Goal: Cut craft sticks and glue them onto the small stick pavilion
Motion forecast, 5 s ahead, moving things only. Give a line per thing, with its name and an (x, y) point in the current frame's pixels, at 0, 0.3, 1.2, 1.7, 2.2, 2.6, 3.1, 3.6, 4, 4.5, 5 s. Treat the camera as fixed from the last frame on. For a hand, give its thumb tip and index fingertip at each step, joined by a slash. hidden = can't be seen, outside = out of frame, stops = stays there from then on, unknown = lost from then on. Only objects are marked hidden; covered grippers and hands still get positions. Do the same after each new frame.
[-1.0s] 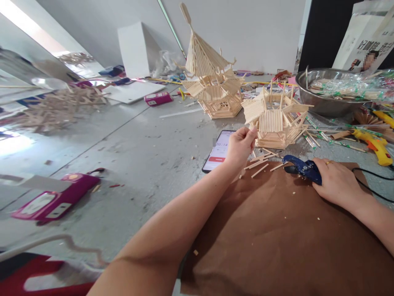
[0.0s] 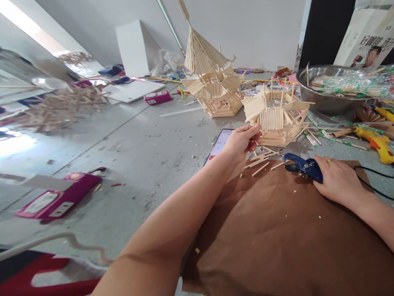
blue ratchet cutter: (307, 167) (307, 167) (345, 150) (329, 157) (309, 164) (307, 169) (306, 168) (307, 171) (305, 170) (305, 168) (313, 157)
short wooden stick: (259, 127) (259, 126) (296, 162) (306, 176) (291, 162) (290, 165) (289, 166) (290, 169) (292, 168) (294, 168) (297, 167)
left hand: (259, 124)/(258, 134) (261, 124)/(258, 135) (296, 168)/(288, 174) (306, 185)/(304, 183) (289, 170)/(296, 169) (287, 174)/(295, 176) (290, 173)/(297, 175) (289, 174)/(292, 184) (294, 174)/(297, 180) (296, 174)/(296, 180) (299, 172)/(296, 176)
right hand: (316, 175)/(315, 162) (317, 175)/(315, 162) (321, 165)/(320, 158) (312, 174)/(312, 172) (315, 178)/(309, 155) (313, 179)/(309, 160) (313, 179)/(310, 160) (311, 180)/(311, 165) (314, 180)/(312, 167) (316, 178)/(314, 167) (319, 169)/(322, 156)

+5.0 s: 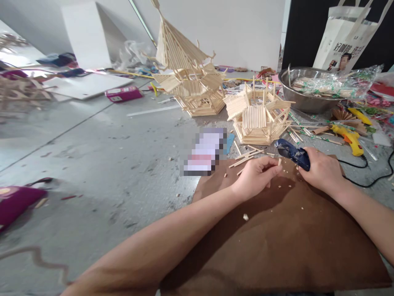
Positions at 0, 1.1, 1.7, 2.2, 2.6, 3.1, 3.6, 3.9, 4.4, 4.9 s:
blue ratchet cutter: (295, 154) (291, 163) (291, 165) (290, 164) (290, 165) (290, 164) (289, 167) (289, 167) (293, 168) (293, 168)
yellow hot glue gun: (349, 137) (349, 137) (349, 137) (349, 137) (349, 137) (349, 137) (349, 137) (349, 137) (348, 134) (344, 119)
short wooden stick: (280, 164) (240, 122) (241, 122) (241, 123) (242, 122) (241, 123) (241, 126) (243, 127) (264, 144) (272, 151)
left hand: (282, 169)/(279, 173) (241, 122)/(236, 130) (243, 123)/(238, 128) (242, 125)/(240, 127) (243, 124)/(241, 128) (242, 125)/(240, 128) (242, 125)/(237, 133) (245, 129)/(243, 135) (268, 153)/(262, 152) (270, 156)/(271, 158)
right hand: (301, 165)/(303, 153) (299, 169)/(299, 158) (298, 171)/(298, 160) (295, 171)/(298, 160) (290, 173)/(296, 160) (291, 172)/(297, 158) (286, 176)/(295, 157) (296, 163)/(296, 146) (348, 142)/(350, 142) (344, 128)/(340, 129)

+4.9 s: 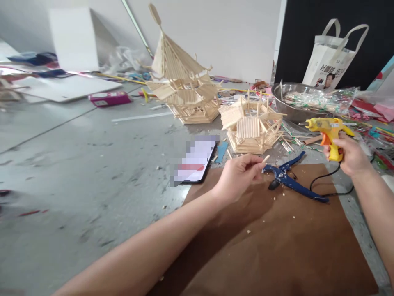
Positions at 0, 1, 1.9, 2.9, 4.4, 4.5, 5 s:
yellow hot glue gun: (329, 132) (314, 153) hidden (253, 113) hidden (299, 146) (296, 151)
short wooden stick: (265, 160) (262, 157) (269, 164) (269, 164) (259, 153) stops
left hand: (262, 166)/(264, 167) (256, 163)/(259, 163) (264, 168)/(265, 169) (264, 169)/(266, 170) (256, 159)/(257, 163) stops
right hand: (330, 139)/(326, 141) (302, 169)/(301, 166) unknown

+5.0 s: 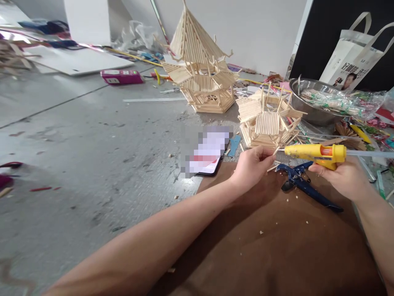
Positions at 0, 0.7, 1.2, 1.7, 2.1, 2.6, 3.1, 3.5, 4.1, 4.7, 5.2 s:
yellow hot glue gun: (319, 154) (319, 153) (322, 151) (322, 151) (330, 145) (340, 139) (337, 141) (335, 142) stops
short wooden stick: (276, 151) (276, 151) (277, 151) (277, 151) (267, 140) (252, 129) (254, 127) stops
left hand: (275, 157)/(273, 160) (275, 158)/(273, 161) (274, 158)/(273, 161) (274, 159)/(273, 161) (268, 145)/(267, 149) (253, 132)/(254, 136) (254, 130)/(255, 135) (254, 129)/(254, 134) (254, 129)/(249, 132) stops
right hand: (310, 166)/(309, 161) (310, 166)/(310, 160) (311, 164)/(311, 154) (312, 163)/(312, 154) (320, 157)/(327, 163) (327, 152)/(336, 159) (325, 153)/(333, 158) (324, 153)/(330, 155) stops

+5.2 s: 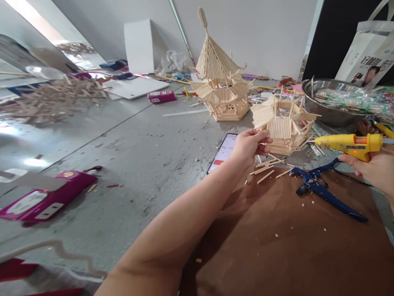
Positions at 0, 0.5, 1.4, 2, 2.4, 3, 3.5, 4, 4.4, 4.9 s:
yellow hot glue gun: (352, 144) (351, 144) (355, 144) (370, 141) (373, 145) (369, 147) (364, 147) (374, 155) stops
long wooden stick: hidden hidden hidden hidden hidden hidden hidden (317, 148) (328, 145) (309, 151)
left hand: (269, 131)/(263, 136) (268, 131)/(262, 136) (264, 136)/(264, 139) (283, 157)/(278, 167) (295, 183)/(289, 188) (288, 177)/(283, 179) (267, 168)/(266, 170) (293, 181)/(287, 182) (296, 182)/(288, 184) (308, 180)/(308, 160)
right hand: (340, 156)/(349, 158) (340, 156)/(348, 161) (341, 155)/(350, 159) (354, 145)/(356, 147) (359, 146)/(361, 151) (365, 148)/(369, 157) (369, 146)/(374, 148) (321, 149)/(323, 153) (330, 145)/(333, 149) unknown

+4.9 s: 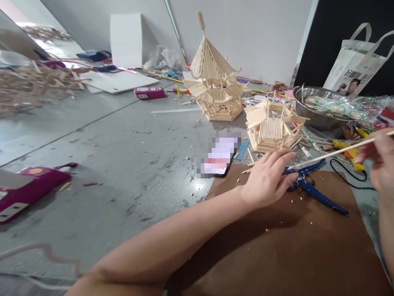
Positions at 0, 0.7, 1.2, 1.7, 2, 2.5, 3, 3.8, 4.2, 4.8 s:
long wooden stick: (298, 152) (260, 162) (257, 176) (252, 175) (251, 172) (250, 171) (251, 171) (271, 170) (289, 155) (284, 151)
left hand: (296, 176)/(297, 158) (262, 144)/(267, 144) (260, 150)/(261, 163) (257, 151)/(253, 162) (256, 150)/(251, 159) (256, 150)/(252, 159) (257, 149)/(253, 160) (270, 153)/(273, 157) (289, 156)/(281, 173) (281, 154)/(278, 169)

